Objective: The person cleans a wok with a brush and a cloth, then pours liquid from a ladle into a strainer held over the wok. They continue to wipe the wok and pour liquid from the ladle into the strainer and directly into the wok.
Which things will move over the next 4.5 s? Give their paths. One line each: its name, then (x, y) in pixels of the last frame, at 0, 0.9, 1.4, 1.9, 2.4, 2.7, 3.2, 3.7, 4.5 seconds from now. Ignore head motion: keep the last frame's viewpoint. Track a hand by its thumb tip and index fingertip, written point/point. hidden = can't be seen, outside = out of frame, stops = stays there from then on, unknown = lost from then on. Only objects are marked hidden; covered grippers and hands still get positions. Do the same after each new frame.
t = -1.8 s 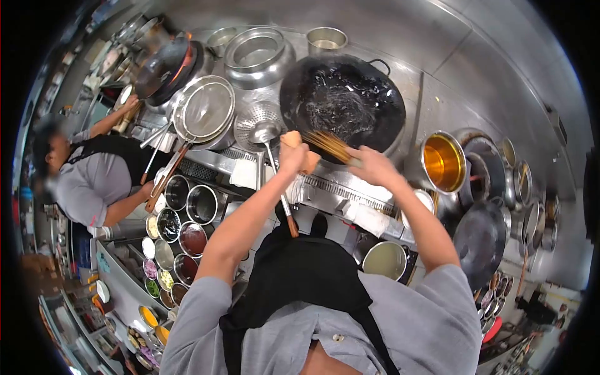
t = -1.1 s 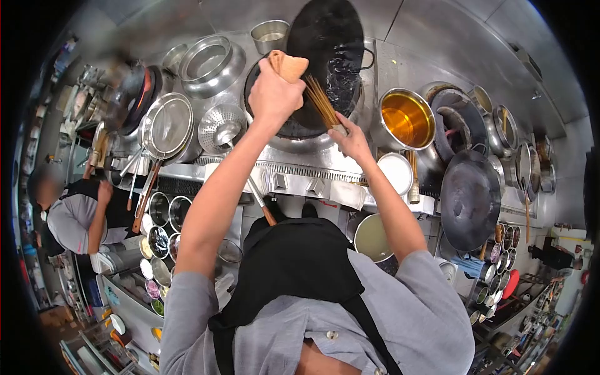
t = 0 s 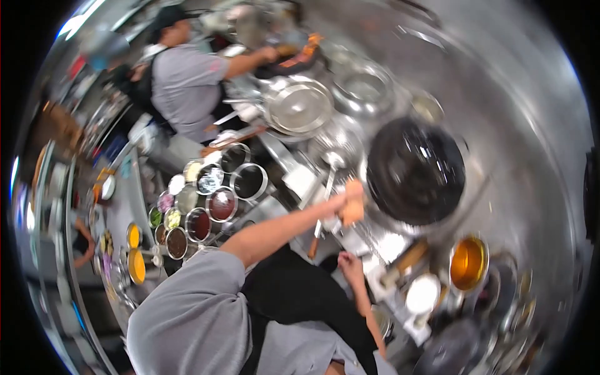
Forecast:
bamboo wok brush: (405, 262) (405, 262) (405, 262) (405, 262) (410, 263) (463, 205) (474, 178) (444, 161) (417, 158)
folded orange cloth: (352, 202) (207, 212) (196, 210) (241, 202) (381, 204) (384, 208) (381, 207) (378, 208) (376, 207)
left hand: (359, 188)/(363, 198) (191, 203)/(193, 190) (187, 205)/(184, 194) (247, 205)/(242, 184) (378, 211)/(386, 195) (375, 215)/(385, 201) (370, 211)/(379, 198) (367, 207)/(377, 196) (367, 203)/(377, 194)
right hand: (340, 257)/(339, 255) (217, 230)/(220, 232) (207, 221)/(212, 225) (280, 218)/(281, 224) (389, 269)/(397, 275) (449, 210)/(446, 211) (455, 185)/(463, 185) (439, 176)/(446, 174) (415, 180)/(425, 178)

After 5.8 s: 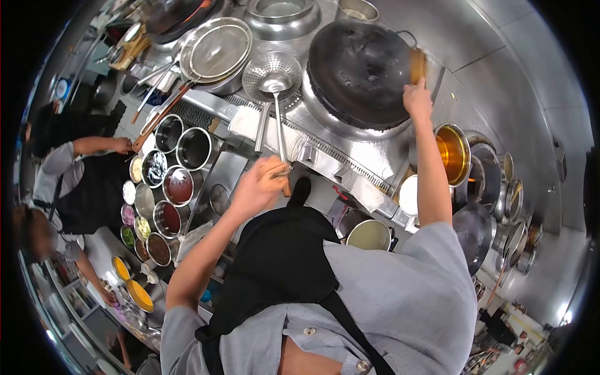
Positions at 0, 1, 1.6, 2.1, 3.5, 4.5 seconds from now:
bamboo wok brush: (417, 70) hidden hidden (372, 169) stops
folded orange cloth: (275, 174) outside outside outside hidden hidden
left hand: (284, 186)/(277, 165) outside unknown
right hand: (401, 90)/(411, 85) (233, 165)/(233, 150) unknown

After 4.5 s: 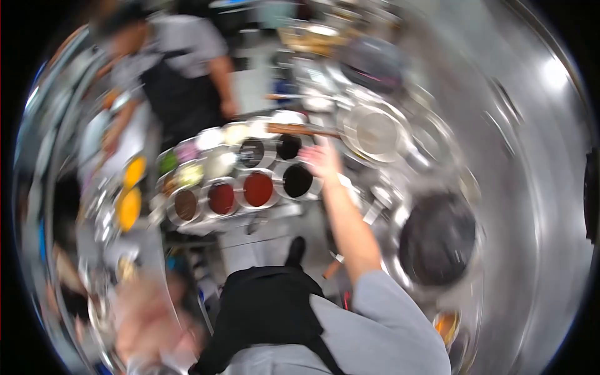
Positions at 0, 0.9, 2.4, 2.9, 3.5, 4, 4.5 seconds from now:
bamboo wok brush: (385, 304) (385, 304) (385, 304) (385, 304) (389, 307) (425, 256) (437, 249)
left hand: (204, 301)/(201, 292) (313, 149)/(313, 128) (320, 280)/(320, 277) (359, 304)/(359, 301) (412, 272)/(423, 264) (414, 263)/(412, 259) (414, 262)/(410, 258)
right hand: (317, 143)/(309, 143) (335, 308)/(338, 310) (336, 302)/(337, 302) (371, 297)/(374, 295) (382, 304)/(387, 314) (439, 273)/(444, 270) (439, 260)/(449, 260)

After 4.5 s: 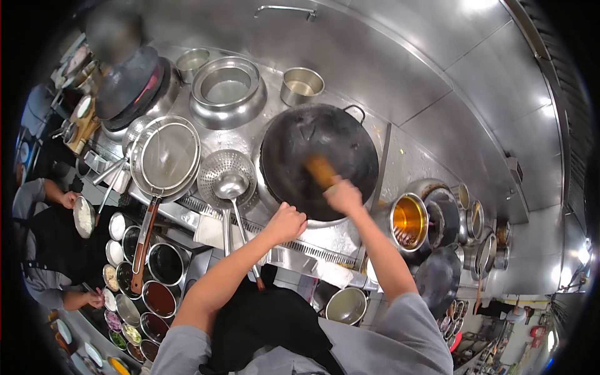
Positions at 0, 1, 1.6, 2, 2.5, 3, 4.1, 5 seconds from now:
bamboo wok brush: (323, 173) (312, 194) (319, 175) (386, 201) (346, 250) stops
long steel ladle with wooden grip: (231, 187) (231, 187) (231, 187) (231, 187) (231, 187) (225, 166) (188, 162) (320, 171)
mesh strainer with wooden handle: (168, 156) (168, 156) (168, 156) (168, 156) (168, 156) (163, 153) (152, 131) (169, 154)
left hand: (305, 224)/(298, 224) (298, 317)/(294, 314) (284, 321)/(281, 319) (266, 352)/(274, 336) (148, 306)/(142, 294) (136, 258)/(138, 257) (117, 248)/(121, 248) (240, 361)/(249, 353)
right hand: (332, 187)/(343, 174) (340, 204)/(344, 190) (332, 190)/(338, 183) (372, 227)/(389, 220) (301, 265)/(304, 262) (233, 282)/(235, 281) (212, 275)/(192, 275) (331, 267)/(327, 266)

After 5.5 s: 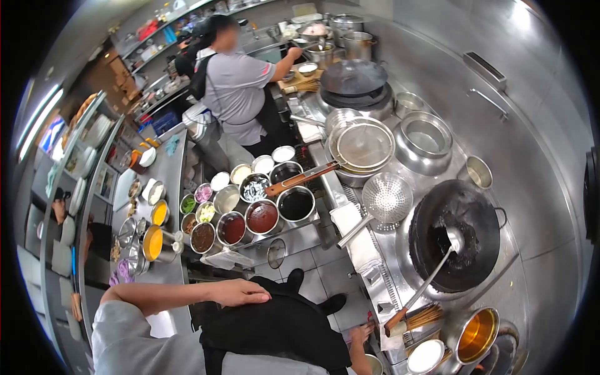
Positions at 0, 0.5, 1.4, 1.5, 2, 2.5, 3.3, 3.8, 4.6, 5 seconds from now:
long steel ladle with wooden grip: (455, 240) (455, 240) (455, 240) (455, 240) (455, 240) (454, 237) (447, 229) (447, 229) (462, 186) (371, 180)
mesh strainer with wooden handle: (364, 146) (364, 146) (364, 146) (364, 146) (364, 146) (364, 146) (364, 146) (364, 146) (361, 135) (370, 116)
left hand: (267, 298)/(269, 297) (272, 280)/(279, 273) (274, 237)/(274, 236) (274, 232)/(274, 233) (280, 225)/(283, 228) (303, 187)/(306, 178) (275, 230)/(274, 227) (255, 217)/(255, 212) (287, 166)/(288, 172) (282, 147)/(284, 154)
right hand: (353, 328)/(374, 322) (377, 325)/(368, 323) (300, 252)/(302, 254) (298, 256)/(299, 259) (306, 265)/(307, 261) (402, 295)/(425, 294) (338, 312)/(346, 301) (400, 315)/(422, 311) (390, 242)/(392, 242) (349, 194)/(343, 198)

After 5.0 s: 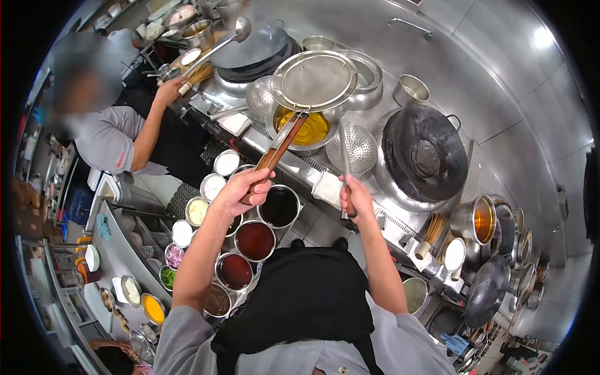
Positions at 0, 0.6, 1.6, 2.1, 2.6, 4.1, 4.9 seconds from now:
long steel ladle with wooden grip: (344, 145) (332, 112) (400, 111) (318, 121) (349, 110) (311, 118) (440, 153)
mesh strainer with wooden handle: (315, 81) (316, 69) (311, 100) (323, 68) (309, 70) (313, 56) (311, 112)
left hand: (265, 169)/(272, 176) (268, 169)/(278, 174) (276, 182)/(280, 187) (271, 170)/(278, 177) (268, 164)/(275, 170) (272, 166)/(272, 167) (279, 190)/(273, 175)
right hand: (349, 175)/(341, 181) (369, 183)/(356, 181) (401, 194)/(396, 192) (329, 176)/(324, 182) (385, 191)/(370, 184) (338, 176)/(330, 174) (440, 217)/(437, 211)

